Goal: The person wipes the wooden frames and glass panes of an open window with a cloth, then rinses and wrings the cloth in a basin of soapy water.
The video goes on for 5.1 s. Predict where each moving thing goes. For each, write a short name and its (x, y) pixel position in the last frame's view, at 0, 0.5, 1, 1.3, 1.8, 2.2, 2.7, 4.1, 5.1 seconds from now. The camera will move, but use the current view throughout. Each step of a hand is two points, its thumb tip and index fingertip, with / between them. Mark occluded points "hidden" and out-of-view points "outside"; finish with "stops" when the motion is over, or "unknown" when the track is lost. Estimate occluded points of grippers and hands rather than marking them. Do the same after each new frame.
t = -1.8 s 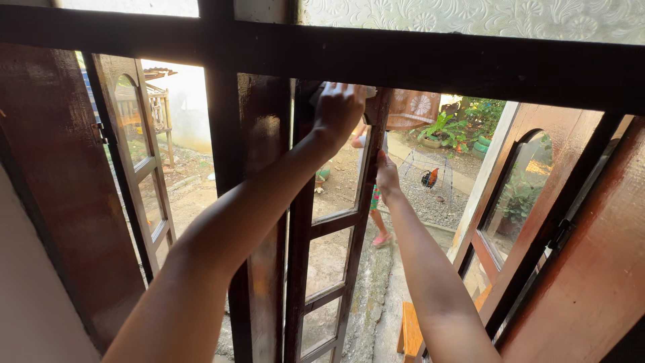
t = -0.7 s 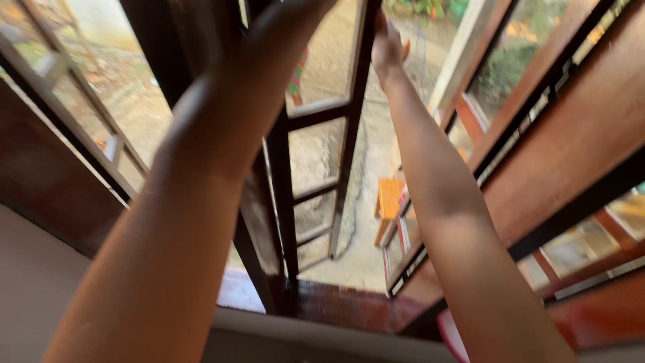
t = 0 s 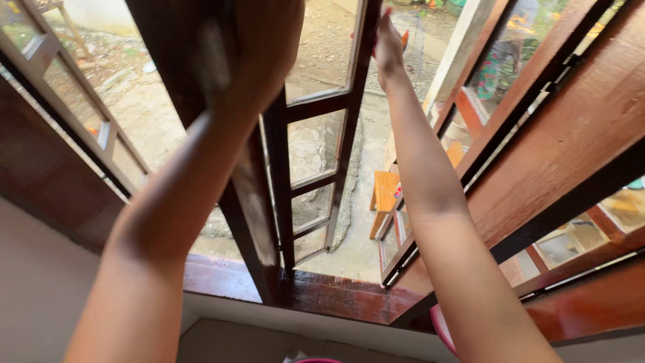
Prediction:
grey cleaning cloth: hidden (276, 131) (277, 122) (282, 166) (273, 155) (273, 133) (280, 175) (272, 128) (274, 140)
dark wooden window sash with glass panes: (317, 107) (305, 105) stops
left hand: (279, 46)/(285, 10) (274, 153)/(274, 129) (267, 153)/(271, 123) (272, 178)/(277, 155) (265, 172)/(270, 149) (265, 157)/(269, 129) (269, 189)/(274, 166) (262, 149)/(267, 119) (270, 145)/(272, 122)
right hand: (388, 16)/(364, 12) (367, 104)/(347, 107) (353, 126)/(347, 123) (356, 126)/(347, 124) (353, 128)/(349, 125) (352, 129)/(342, 125) (352, 133)/(342, 129) (353, 135)/(341, 132) (356, 129)/(348, 125)

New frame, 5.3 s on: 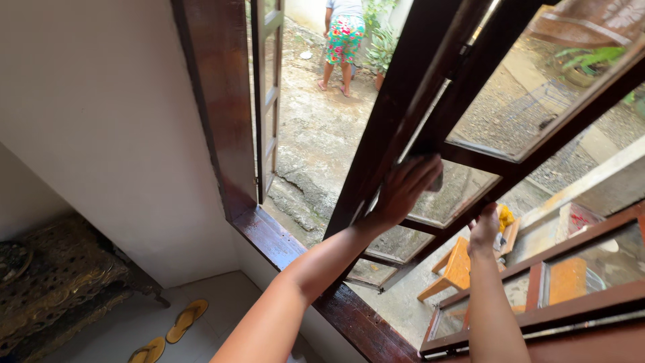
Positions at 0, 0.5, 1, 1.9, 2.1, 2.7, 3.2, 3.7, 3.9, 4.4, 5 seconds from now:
grey cleaning cloth: (431, 176) (417, 187) (494, 73) (444, 203) (459, 46) outside (478, 35) (400, 151) (391, 162) (382, 176) (373, 190)
dark wooden window sash with glass panes: (476, 160) (461, 164) (460, 162) (443, 159) (442, 157) (435, 159) (435, 161) (441, 156) (448, 145) (450, 143) (443, 147)
left hand: (422, 181)/(440, 162) (410, 188)/(431, 174) (455, 97)/(496, 61) (440, 193)/(435, 174) (463, 98)/(488, 50) (485, 48)/outside (451, 88)/(486, 42) (391, 176)/(404, 154) (386, 184)/(395, 165) (405, 134)/(420, 111) (369, 209)/(375, 192)
right hand: (495, 204)/(480, 197) (488, 211)/(474, 203) (483, 205)/(467, 196) (464, 186)/(443, 188) (464, 187)/(446, 185) (463, 187)/(443, 186) (466, 196)/(446, 191) (470, 197)/(453, 188) (478, 192)/(462, 182) (480, 194)/(464, 182) (468, 218)/(463, 207)

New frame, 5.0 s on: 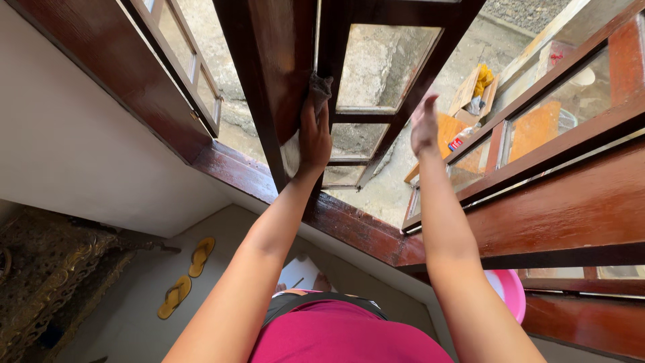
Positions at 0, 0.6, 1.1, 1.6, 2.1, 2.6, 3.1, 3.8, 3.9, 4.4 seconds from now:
grey cleaning cloth: (319, 91) (313, 114) (313, 121) (319, 115) (329, 77) (340, 8) outside outside outside outside
dark wooden window sash with glass panes: (398, 13) (363, 95) (365, 90) (382, 48) (392, 19) (408, 19) (401, 24) (403, 34) (405, 38) (424, 51)
left hand: (320, 115)/(321, 93) (315, 137)/(317, 120) (318, 142)/(317, 123) (317, 137)/(320, 117) (327, 114)/(332, 89) (344, 71)/(343, 40) (348, 36)/outside outside outside outside
right hand: (436, 97)/(431, 86) (405, 111)/(398, 111) (405, 112)/(398, 109) (411, 100)/(403, 98) (414, 94)/(404, 99) (414, 104)/(405, 111) (418, 102)/(423, 86) (492, 1)/(449, 1) (491, 9)/(449, 10) (498, 24)/(464, 12)

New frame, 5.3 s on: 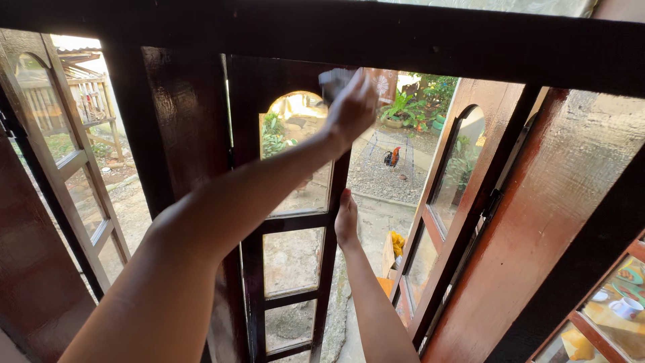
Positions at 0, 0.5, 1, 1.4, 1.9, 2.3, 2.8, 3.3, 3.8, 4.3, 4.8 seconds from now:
grey cleaning cloth: (338, 85) (339, 86) (348, 166) (308, 253) (329, 306) (366, 352) outside outside outside outside outside
dark wooden window sash with glass panes: (295, 222) (297, 219) (295, 217) (279, 209) stops
left hand: (348, 113)/(363, 104) (350, 131)/(355, 123) (333, 190)/(349, 172) (302, 282)/(286, 211) (325, 328)/(314, 264) outside/(357, 350) outside outside outside outside outside
right hand: (349, 191)/(333, 183) (350, 188)/(334, 182) (351, 186)/(339, 179) (362, 234)/(350, 213) (343, 300)/(343, 285) outside/(379, 358) outside outside outside outside outside

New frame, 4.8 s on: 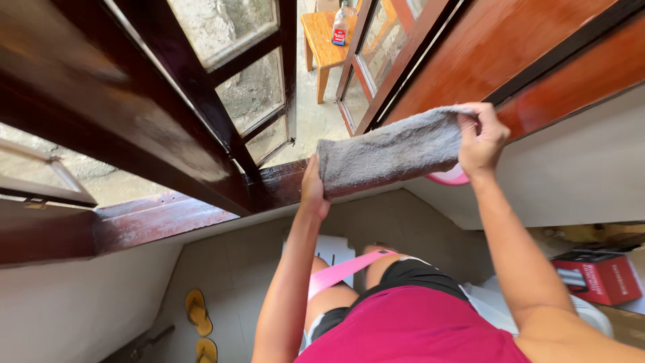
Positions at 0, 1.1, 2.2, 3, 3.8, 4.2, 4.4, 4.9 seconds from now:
grey cleaning cloth: (393, 151) (407, 148) (408, 161) (442, 150) (411, 162) (443, 146) (436, 148) (421, 146)
left hand: (315, 157)/(326, 149) (376, 139)/(373, 137) (399, 164)/(393, 158) (430, 120)/(424, 118) (409, 144)/(405, 140) (445, 142)/(436, 130) (442, 126)/(445, 124) (405, 109)/(402, 112)
right hand: (461, 107)/(464, 106) (436, 131)/(440, 121) (418, 162)/(412, 157) (471, 126)/(466, 128) (418, 153)/(420, 154) (466, 116)/(468, 119) (451, 143)/(454, 128) (445, 130)/(440, 129)

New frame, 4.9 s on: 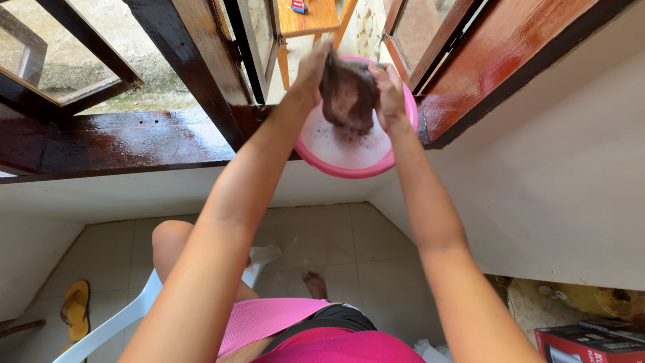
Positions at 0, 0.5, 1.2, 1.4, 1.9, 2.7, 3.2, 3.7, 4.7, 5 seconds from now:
grey cleaning cloth: (349, 96) (338, 118) (339, 118) (328, 119) (337, 116) (352, 110) (340, 117) (339, 121) (335, 122) (325, 121)
left hand: (330, 38)/(332, 49) (342, 83)/(350, 91) (331, 74)/(342, 87) (337, 83)/(346, 93) (344, 85)/(343, 98) (337, 72)/(345, 85) (336, 92)/(345, 99) (340, 90)/(350, 99) (336, 89)/(341, 97) (331, 87)/(337, 96)
right hand: (374, 65)/(371, 68) (353, 64)/(344, 84) (362, 72)/(363, 89) (333, 81)/(335, 108) (332, 79)/(331, 107) (383, 66)/(375, 89) (355, 73)/(351, 92) (357, 74)/(350, 92) (345, 73)/(345, 96) (325, 83)/(328, 104)

